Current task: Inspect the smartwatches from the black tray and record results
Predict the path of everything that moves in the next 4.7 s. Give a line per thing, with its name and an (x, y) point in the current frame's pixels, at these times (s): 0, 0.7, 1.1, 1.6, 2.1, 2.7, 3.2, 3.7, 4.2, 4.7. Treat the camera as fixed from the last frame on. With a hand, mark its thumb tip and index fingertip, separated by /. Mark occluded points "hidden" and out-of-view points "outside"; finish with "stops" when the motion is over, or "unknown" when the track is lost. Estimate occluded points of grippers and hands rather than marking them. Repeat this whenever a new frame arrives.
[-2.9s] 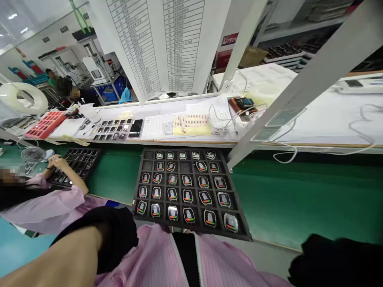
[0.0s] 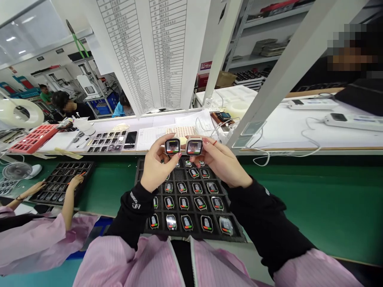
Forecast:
dark-cased smartwatch: (173, 147) (171, 146) (172, 149) (172, 152) (175, 156) (168, 158) (141, 174) hidden hidden hidden
gold-cased smartwatch: (194, 147) (191, 149) (191, 151) (190, 153) (191, 155) (187, 157) (180, 175) stops
left hand: (181, 154)/(174, 136) (177, 152)/(172, 136) (173, 149)/(174, 139) (173, 151)/(174, 143) (180, 160)/(176, 146) (173, 159)/(170, 151) (143, 172)/(143, 169) (146, 165)/(147, 164) (157, 161)/(153, 158) (160, 162)/(155, 159)
right hand: (201, 140)/(186, 139) (190, 154)/(183, 139) (191, 150)/(184, 141) (189, 160)/(184, 146) (190, 161)/(185, 146) (185, 161)/(181, 150) (180, 179)/(180, 169) (196, 165)/(194, 164) (203, 159)/(204, 161) (199, 167)/(198, 172)

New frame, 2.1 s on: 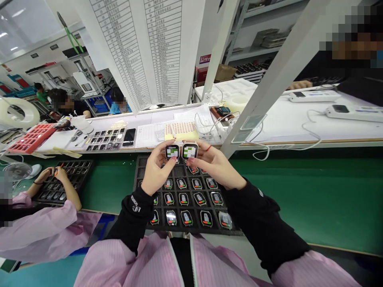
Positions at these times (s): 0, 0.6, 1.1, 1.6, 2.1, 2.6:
dark-cased smartwatch: (172, 152) (166, 155) (141, 171) hidden hidden hidden
gold-cased smartwatch: (190, 151) (185, 153) (180, 172) stops
left hand: (178, 157)/(174, 143) (171, 156)/(168, 148) (142, 169)/(142, 166) (145, 163)/(146, 161) (156, 158)/(152, 156) (159, 159)/(154, 156)
right hand: (188, 158)/(183, 142) (183, 157)/(179, 146) (179, 175)/(179, 166) (195, 161)/(193, 160) (202, 155)/(203, 157) (198, 163)/(197, 168)

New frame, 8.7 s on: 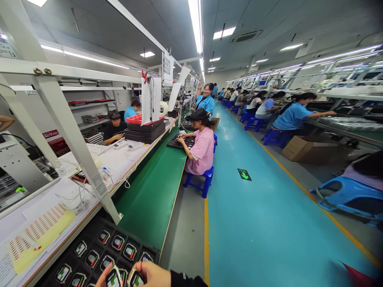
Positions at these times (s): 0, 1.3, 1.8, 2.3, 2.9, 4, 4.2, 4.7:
gold-cased smartwatch: (136, 279) hidden hidden (128, 286) outside outside outside outside

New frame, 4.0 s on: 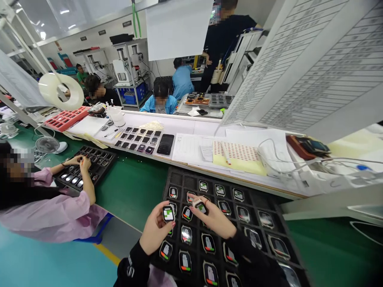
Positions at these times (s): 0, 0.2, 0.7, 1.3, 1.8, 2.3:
dark-cased smartwatch: (168, 213) (176, 212) (221, 207) (318, 259) outside outside
gold-cased smartwatch: (200, 207) (208, 216) (248, 215) (349, 274) outside outside
left hand: (176, 221)/(169, 203) (184, 220)/(177, 201) (231, 219)/(219, 192) (328, 261)/(308, 231) outside/(380, 267) outside/(360, 264)
right hand: (189, 208)/(190, 203) (197, 212)/(197, 214) (254, 224)/(235, 198) (377, 279)/(312, 239) outside/(369, 273) outside/(344, 266)

